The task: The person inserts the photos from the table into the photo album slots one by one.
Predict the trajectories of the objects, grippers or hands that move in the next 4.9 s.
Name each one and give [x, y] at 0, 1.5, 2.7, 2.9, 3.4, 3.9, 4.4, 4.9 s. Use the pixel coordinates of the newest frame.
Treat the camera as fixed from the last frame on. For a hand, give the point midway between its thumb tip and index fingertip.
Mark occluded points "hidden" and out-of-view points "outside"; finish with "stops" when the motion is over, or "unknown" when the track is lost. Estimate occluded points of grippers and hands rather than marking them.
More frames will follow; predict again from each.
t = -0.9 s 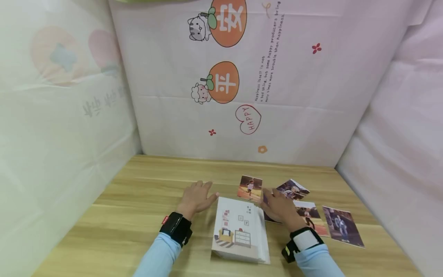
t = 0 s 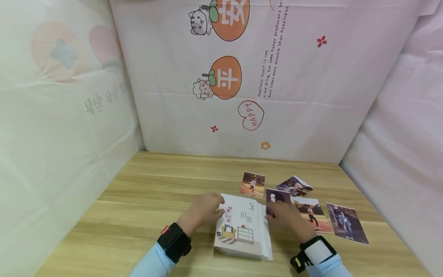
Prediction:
white photo album: [242, 226] [242, 226] [242, 225] [242, 225] [232, 223] [225, 223] stops
left hand: [228, 208] [232, 244] [245, 235] [237, 226] [204, 208] [187, 215] [180, 226] [183, 234]
right hand: [270, 213] [273, 228] stops

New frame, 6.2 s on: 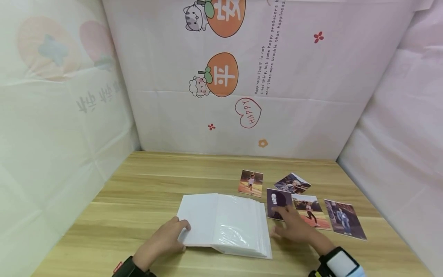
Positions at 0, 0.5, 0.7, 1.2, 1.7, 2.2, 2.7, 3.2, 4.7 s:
dark portrait photo: [280, 205] [281, 206] [280, 205] [280, 207] [279, 206] [279, 205] [276, 191] [261, 176] [247, 181]
right hand: [277, 217] [290, 195] [288, 195] [287, 197] [290, 193] [289, 191] [286, 175] [278, 170] [261, 174]

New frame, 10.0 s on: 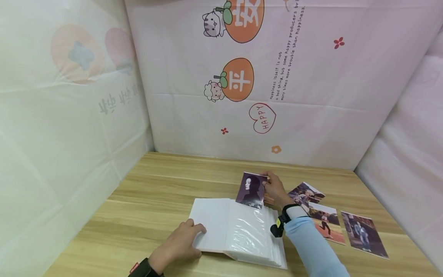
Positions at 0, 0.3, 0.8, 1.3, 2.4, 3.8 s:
dark portrait photo: [252, 190] [251, 193] [250, 196] [249, 202] [247, 212] [244, 220]
right hand: [267, 179] [265, 180] [264, 184] [263, 190] [258, 195] [257, 203]

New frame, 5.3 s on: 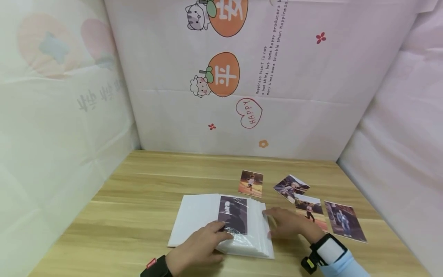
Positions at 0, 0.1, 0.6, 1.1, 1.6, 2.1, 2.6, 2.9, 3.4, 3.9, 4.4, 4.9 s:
left hand: [233, 247] [233, 247] [232, 245] [229, 242] [229, 234] [218, 212] [204, 207] [193, 219] [188, 234] stops
right hand: [269, 222] [271, 226] [271, 227] [271, 228] [271, 228] [271, 227] [271, 227] [271, 228] [270, 227] [271, 227] [272, 221] [292, 204]

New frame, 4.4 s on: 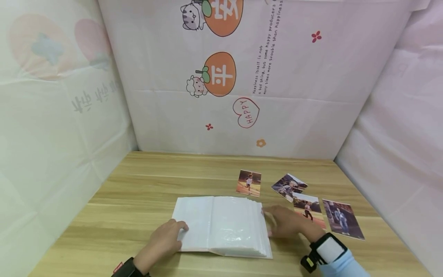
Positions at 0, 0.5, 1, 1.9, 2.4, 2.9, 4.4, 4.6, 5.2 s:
photo of runner in black leggings: [308, 211] [308, 211] [309, 211] [307, 211] [305, 212] [302, 213] [282, 184] [279, 183] [253, 178]
right hand: [270, 221] [290, 203] [315, 204] [312, 205] [314, 202] [312, 206] [301, 180] [298, 178] [273, 177]

